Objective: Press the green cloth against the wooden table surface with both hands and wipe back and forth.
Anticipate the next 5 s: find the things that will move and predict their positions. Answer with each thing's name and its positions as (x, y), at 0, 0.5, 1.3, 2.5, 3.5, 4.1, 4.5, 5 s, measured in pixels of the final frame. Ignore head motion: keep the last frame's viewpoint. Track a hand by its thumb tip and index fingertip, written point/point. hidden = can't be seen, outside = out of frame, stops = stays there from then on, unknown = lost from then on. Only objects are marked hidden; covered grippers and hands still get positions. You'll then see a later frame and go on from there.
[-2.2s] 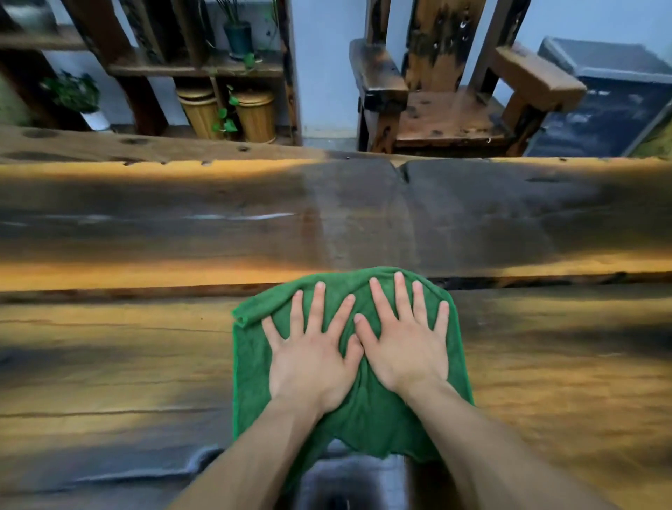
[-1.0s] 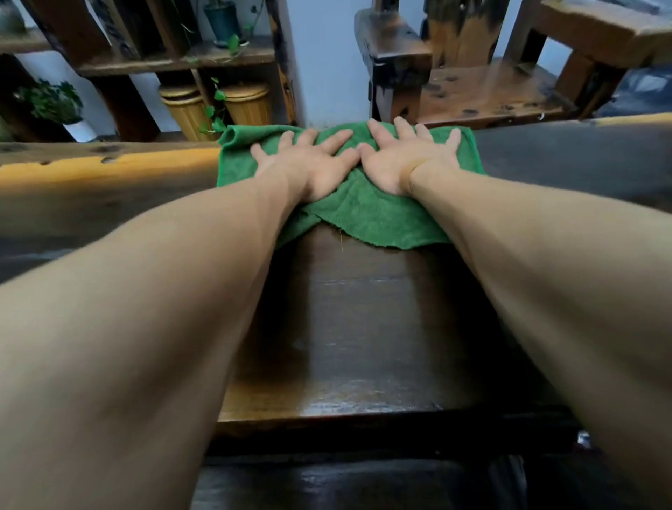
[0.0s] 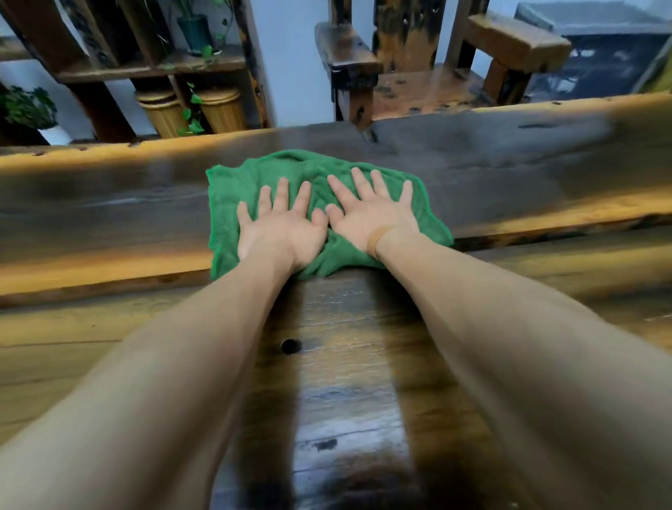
green cloth: (326, 213) (338, 324) hidden hidden outside (473, 301) (438, 202) (425, 145)
left hand: (316, 208)/(305, 180) (329, 328)/(308, 276) unknown
right hand: (332, 203)/(332, 173) (348, 321)/(351, 269) unknown

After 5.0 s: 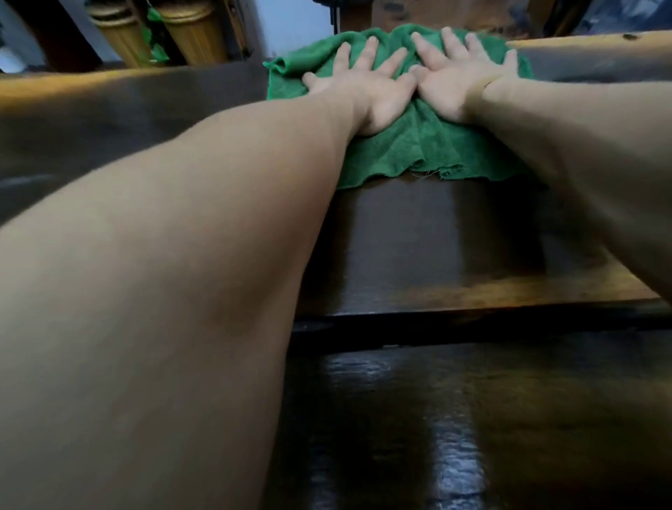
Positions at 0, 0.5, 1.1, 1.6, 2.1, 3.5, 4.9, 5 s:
green cloth: (404, 103) (425, 173) (553, 490) hidden hidden hidden (618, 245) (595, 191)
left hand: (410, 75)/(397, 52) (444, 174)/(423, 124) outside/(521, 390) unknown
right hand: (418, 68)/(422, 38) (451, 157)/(450, 113) (598, 475)/(573, 354) unknown

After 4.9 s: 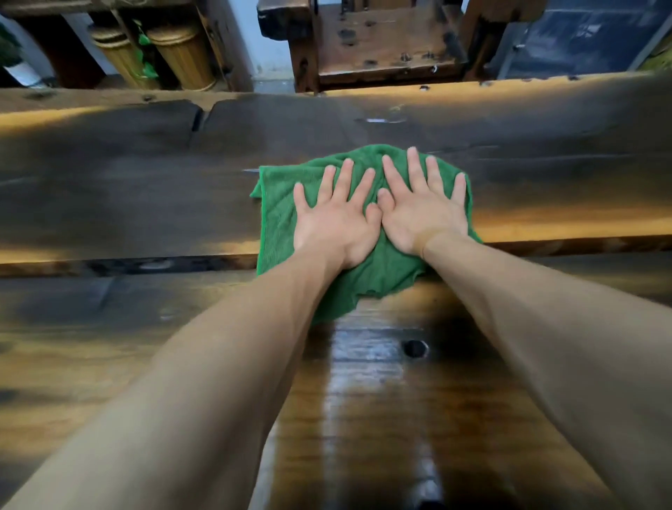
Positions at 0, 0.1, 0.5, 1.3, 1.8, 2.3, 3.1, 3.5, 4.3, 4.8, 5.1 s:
green cloth: (365, 226) (368, 193) (373, 132) (384, 173) (416, 322) outside outside hidden outside outside (577, 428)
left hand: (368, 196)/(367, 164) (367, 170)/(365, 142) (373, 113)/(369, 93) (390, 172)/(382, 141) (420, 342)/(406, 284) outside/(434, 507) unknown
right hand: (387, 185)/(390, 152) (385, 161)/(387, 131) (385, 109)/(390, 85) (401, 161)/(408, 132) (439, 324)/(449, 271) outside/(486, 477) unknown

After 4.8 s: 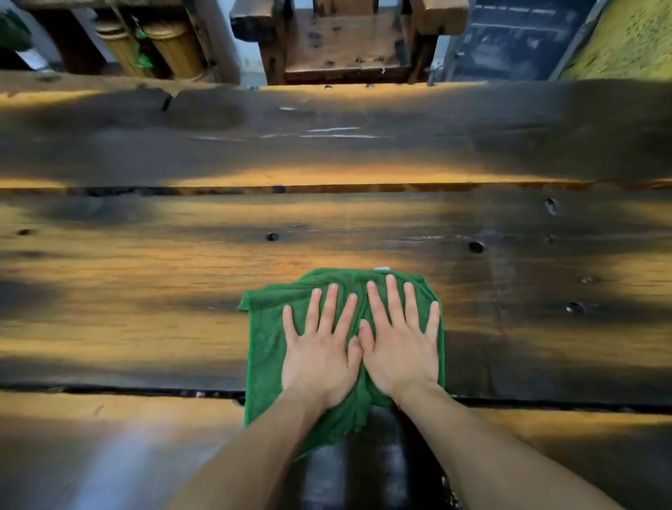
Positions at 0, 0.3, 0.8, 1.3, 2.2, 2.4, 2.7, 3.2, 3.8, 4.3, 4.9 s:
green cloth: (344, 352) (348, 277) (347, 195) (349, 113) (350, 169) (352, 217) (357, 266) (370, 346) outside outside outside
left hand: (353, 332)/(348, 292) (352, 254)/(348, 222) (348, 170)/(346, 148) (350, 101)/(347, 87) (359, 174)/(355, 150) (359, 220)/(354, 193) (365, 274)/(355, 241) (377, 373)/(364, 324) outside outside outside
right hand: (369, 316)/(376, 277) (365, 243)/(373, 211) (362, 163)/(369, 140) (360, 96)/(367, 79) (367, 169)/(371, 146) (370, 213)/(374, 187) (377, 265)/(378, 235) (393, 362)/(389, 315) outside outside outside

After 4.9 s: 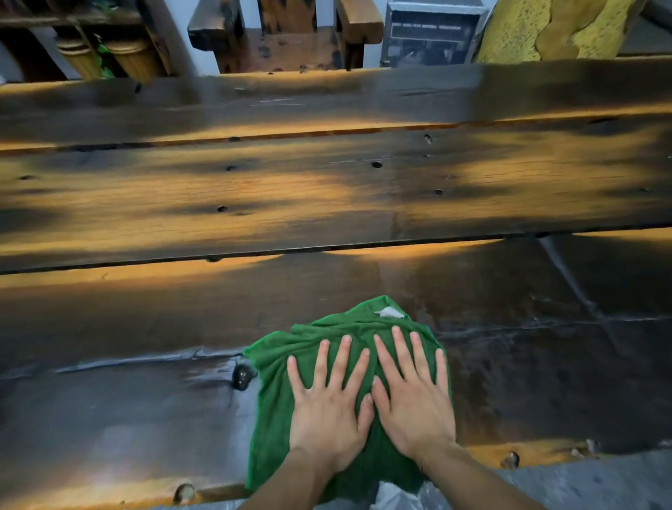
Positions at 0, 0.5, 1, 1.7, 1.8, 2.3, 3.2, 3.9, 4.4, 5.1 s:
green cloth: (352, 402) (365, 273) (361, 193) (351, 128) (348, 116) (347, 83) (374, 161) (395, 245) (425, 350) (449, 400)
left hand: (368, 401)/(360, 360) (375, 251)/(368, 226) (368, 175)/(363, 156) (354, 107)/(352, 94) (352, 98)/(351, 86) (350, 74)/(346, 66) (382, 158)/(376, 140) (407, 249)/(393, 224) (444, 356)/(422, 315) (483, 438)/(458, 392)
right hand: (379, 382)/(382, 342) (385, 240)/(385, 215) (376, 168)/(377, 148) (362, 103)/(363, 90) (360, 94)/(361, 82) (353, 72)/(354, 65) (389, 154)/(389, 138) (415, 242)/(410, 217) (450, 345)/(443, 308) (498, 420)/(490, 382)

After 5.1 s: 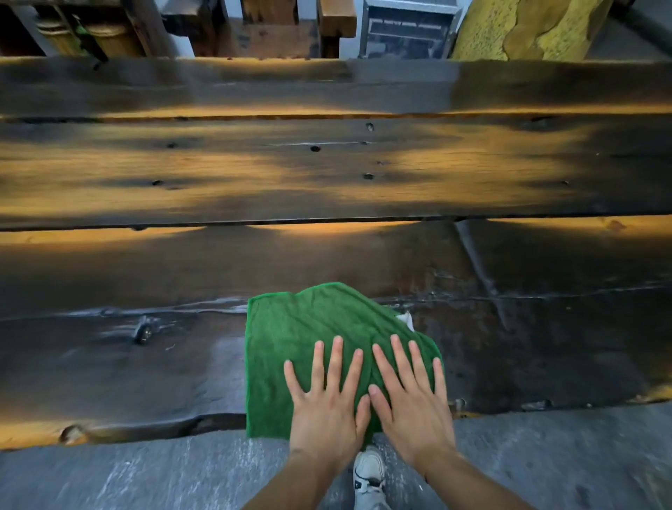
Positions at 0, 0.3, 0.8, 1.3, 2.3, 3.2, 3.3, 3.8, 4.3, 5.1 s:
green cloth: (340, 363) (348, 359) (365, 277) (372, 182) (363, 96) (367, 80) (371, 91) (388, 141) (404, 191) (424, 326)
left hand: (364, 397)/(352, 358) (371, 374)/(364, 333) (382, 263)/(377, 240) (382, 163)/(378, 146) (369, 81)/(368, 70) (378, 76)/(374, 67) (381, 86)/(377, 75) (400, 145)/(394, 129) (416, 199)/(404, 181) (443, 354)/(426, 320)
right hand: (378, 381)/(383, 349) (382, 357)/(384, 321) (391, 247)/(392, 222) (390, 158)/(391, 139) (377, 78)/(378, 66) (381, 73)/(382, 64) (385, 83)/(386, 73) (406, 140)/(405, 126) (423, 190)/(416, 177) (452, 339)/(445, 310)

